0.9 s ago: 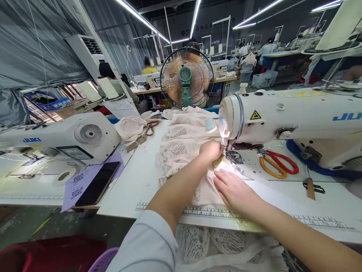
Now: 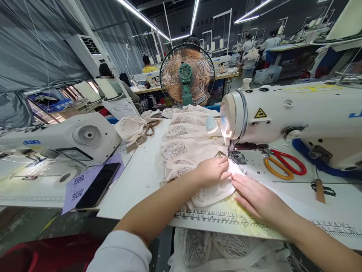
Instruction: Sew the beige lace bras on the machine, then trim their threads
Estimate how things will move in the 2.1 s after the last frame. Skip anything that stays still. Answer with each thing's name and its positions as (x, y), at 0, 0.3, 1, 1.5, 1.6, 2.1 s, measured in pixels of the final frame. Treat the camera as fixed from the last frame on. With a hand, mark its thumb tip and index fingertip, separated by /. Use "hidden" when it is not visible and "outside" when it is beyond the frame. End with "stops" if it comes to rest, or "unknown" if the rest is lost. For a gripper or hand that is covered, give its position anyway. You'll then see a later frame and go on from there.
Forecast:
beige lace bra: (198, 185) (199, 183) (198, 182) (197, 182) (197, 182) (196, 176)
right hand: (237, 197)/(230, 184) (239, 195)/(232, 183) (241, 190)/(235, 182) stops

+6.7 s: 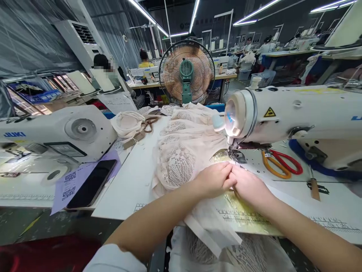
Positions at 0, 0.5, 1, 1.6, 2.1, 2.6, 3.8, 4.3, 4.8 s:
beige lace bra: (191, 180) (190, 178) (190, 176) (191, 173) (191, 173) (191, 171) hidden hidden (232, 206)
left hand: (237, 181)/(234, 172) (239, 177)/(228, 169) (236, 171)/(229, 164) (232, 172)/(231, 174) (226, 178)/(231, 175) (226, 170)/(228, 169) unknown
right hand: (232, 179)/(222, 175) (250, 204)/(240, 194) (245, 201)/(236, 188) (233, 189)/(224, 178) (251, 196)/(242, 187) (255, 195)/(245, 188) unknown

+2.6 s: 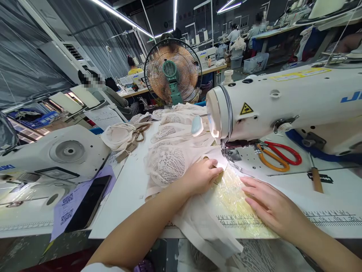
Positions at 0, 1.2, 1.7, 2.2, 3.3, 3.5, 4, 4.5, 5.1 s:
beige lace bra: (182, 180) hidden hidden (215, 225) (194, 200) (192, 206) (194, 205) (195, 201) (195, 200)

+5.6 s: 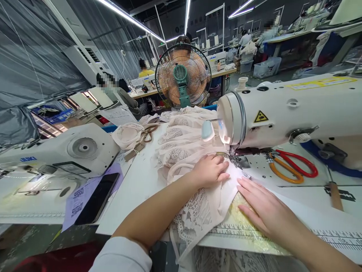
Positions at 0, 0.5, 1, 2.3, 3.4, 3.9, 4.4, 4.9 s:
beige lace bra: (199, 200) (200, 202) (196, 198) (194, 189) (185, 165) (185, 174) (180, 166) (176, 172)
beige lace bra: (229, 261) (229, 261) (229, 261) (229, 261) (229, 261) (229, 261) (229, 261) (232, 271)
left hand: (230, 177)/(228, 165) (234, 183)/(229, 179) (226, 183)/(236, 176) (243, 203)/(239, 181) (227, 174)/(231, 169) (217, 184)/(213, 184) (189, 198)/(187, 180) (179, 187)/(182, 180)
right hand: (241, 205)/(234, 187) (242, 202)/(234, 184) (244, 201)/(236, 188) (255, 197)/(247, 189) (254, 192)/(247, 189) (261, 190)/(253, 184) (268, 271)/(256, 252) (275, 258)/(266, 249)

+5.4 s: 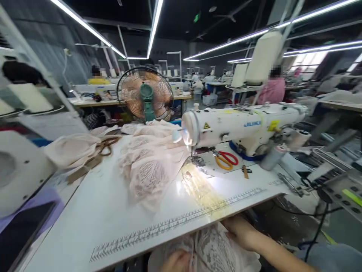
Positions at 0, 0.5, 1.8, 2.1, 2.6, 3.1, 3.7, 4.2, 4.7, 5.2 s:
beige lace bra: (204, 253) (220, 241) (166, 195) (165, 194) (164, 195) (161, 192) (162, 191) (162, 190) (162, 188) (159, 187)
right hand: (233, 232)/(228, 234) (252, 235)/(239, 214) (195, 187)/(190, 185) (204, 196)/(198, 192) (207, 199)/(201, 188) (206, 199)/(201, 189) (200, 193)/(193, 182) (204, 193)/(198, 184) (205, 189)/(199, 184) (203, 220)/(198, 221)

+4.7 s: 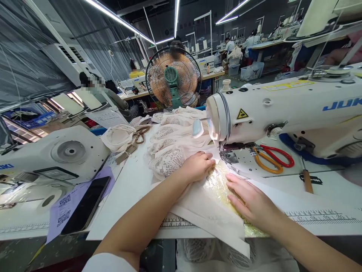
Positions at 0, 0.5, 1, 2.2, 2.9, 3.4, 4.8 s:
beige lace bra: (184, 180) (183, 179) (189, 200) (190, 201) (191, 200) (191, 197) (187, 186)
left hand: (213, 165)/(214, 164) (198, 167)/(205, 160) (159, 178)/(164, 165) (211, 152)/(209, 150) (222, 174)/(220, 168) (224, 177)/(220, 165) (218, 169)/(217, 163)
right hand: (232, 192)/(225, 184) (227, 228)/(221, 227) (261, 219)/(246, 213) (212, 193)/(208, 177) (227, 195)/(220, 183) (228, 195)/(221, 187) (230, 186)/(222, 178)

